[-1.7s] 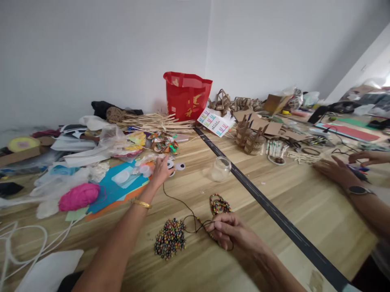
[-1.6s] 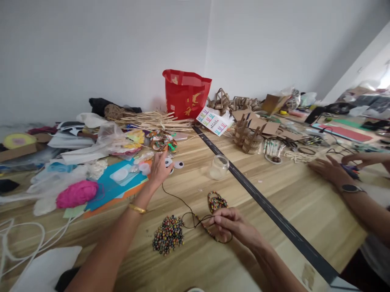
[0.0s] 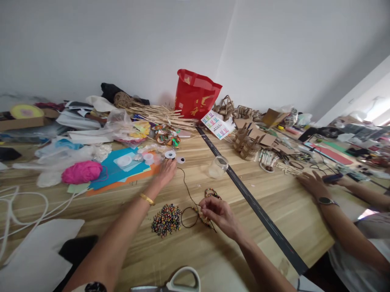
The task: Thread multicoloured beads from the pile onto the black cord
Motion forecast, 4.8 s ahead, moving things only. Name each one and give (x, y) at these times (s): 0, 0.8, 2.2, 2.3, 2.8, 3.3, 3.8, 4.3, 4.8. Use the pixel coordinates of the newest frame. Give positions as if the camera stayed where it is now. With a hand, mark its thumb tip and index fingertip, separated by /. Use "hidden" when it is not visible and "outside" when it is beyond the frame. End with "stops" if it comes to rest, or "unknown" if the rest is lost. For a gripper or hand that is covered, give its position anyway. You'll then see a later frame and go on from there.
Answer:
black cord strung with beads: (196, 207) (191, 198) (189, 206) (190, 206) (191, 208) (192, 210) (193, 212) (190, 211) (186, 206)
left hand: (175, 167)/(178, 165) (166, 209)/(169, 208) (177, 234)/(177, 236) (177, 236)/(175, 242) (175, 236)/(173, 244) (174, 242)/(172, 253) (171, 243)/(171, 252) (161, 232)/(162, 239) (149, 225)/(151, 226)
right hand: (201, 210)/(201, 209) (198, 210)/(195, 212) (183, 231)/(184, 235) (182, 233)/(183, 235) (181, 236)/(182, 237) (178, 242)/(177, 243) (174, 243)/(174, 244) (176, 235)/(177, 240) (180, 226)/(183, 228)

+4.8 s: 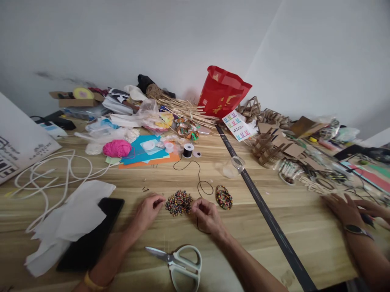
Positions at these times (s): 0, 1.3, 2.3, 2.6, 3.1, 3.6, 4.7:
black cord strung with beads: (200, 193) (202, 196) (203, 194) (203, 194) (205, 197) (207, 198) (206, 195)
left hand: (165, 202)/(167, 203) (173, 205)/(178, 203) (173, 207)/(178, 207) (171, 207)/(175, 206) (172, 207)/(173, 208) (172, 206)/(174, 208) (174, 214)/(174, 212)
right hand: (192, 208)/(194, 211) (186, 212)/(187, 214) (188, 205)/(187, 206) (189, 205)/(187, 208) (186, 210)/(184, 213) (184, 214)/(183, 218) (185, 216)/(183, 219)

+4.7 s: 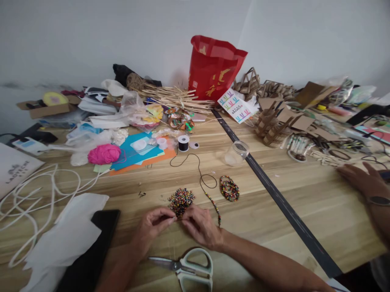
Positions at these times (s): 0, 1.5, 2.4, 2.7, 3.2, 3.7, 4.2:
left hand: (174, 220)/(174, 218) (178, 226)/(179, 224) (177, 228)/(176, 224) (177, 227)/(177, 224) (177, 228)/(176, 227) stops
right hand: (185, 222)/(183, 225) (182, 225)/(181, 228) (182, 228)/(180, 227) (181, 230)/(181, 230) stops

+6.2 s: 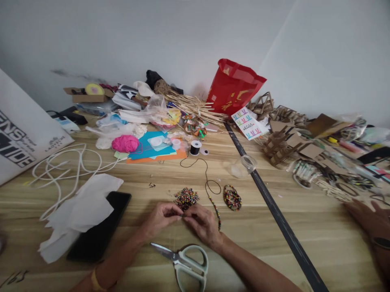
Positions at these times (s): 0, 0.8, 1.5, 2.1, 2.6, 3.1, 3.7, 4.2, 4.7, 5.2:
left hand: (181, 219)/(182, 216) (181, 220)/(181, 218) (182, 221)/(182, 219) (183, 222)/(181, 219) (184, 222)/(180, 222) (185, 222)/(180, 221) (177, 207)/(175, 210) (171, 213)/(175, 214) (174, 208)/(177, 210) (174, 209)/(177, 211)
right hand: (186, 219)/(184, 219) (187, 217)/(185, 220) (187, 218)/(184, 222) (184, 222)/(187, 222) (185, 224)/(184, 225) (186, 224)/(188, 223) (191, 214)/(189, 218) (193, 208)/(193, 212) (192, 209)/(190, 210) (193, 209)/(192, 213)

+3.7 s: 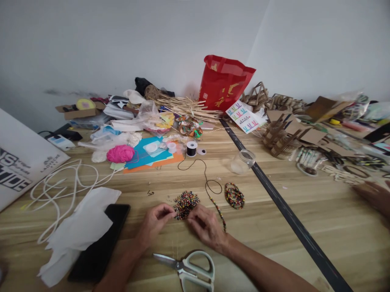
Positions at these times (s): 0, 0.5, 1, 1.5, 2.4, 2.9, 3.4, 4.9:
left hand: (176, 214)/(174, 216) (171, 219)/(175, 220) (174, 214)/(178, 216) (174, 215)/(177, 216) (181, 221)/(180, 219) (183, 224)/(184, 223) (182, 221)/(182, 218) (182, 222)/(182, 219)
right hand: (190, 219)/(189, 224) (193, 212)/(193, 216) (191, 213)/(190, 215) (192, 213)/(192, 218) (190, 219)/(190, 225) (191, 217)/(189, 222) (191, 218)/(189, 223) (189, 220)/(188, 226)

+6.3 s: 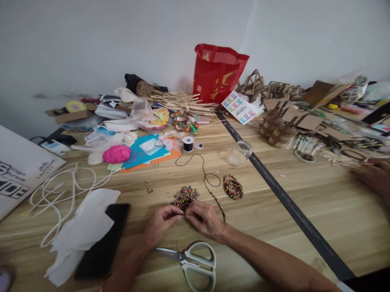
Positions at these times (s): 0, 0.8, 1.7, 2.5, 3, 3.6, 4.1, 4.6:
right hand: (188, 216)/(187, 219) (188, 215)/(187, 220) (188, 216)/(187, 220) (186, 219)/(186, 219) (185, 220)/(186, 220) (188, 226)/(190, 226) (184, 225)/(187, 223) (187, 217)/(186, 221)

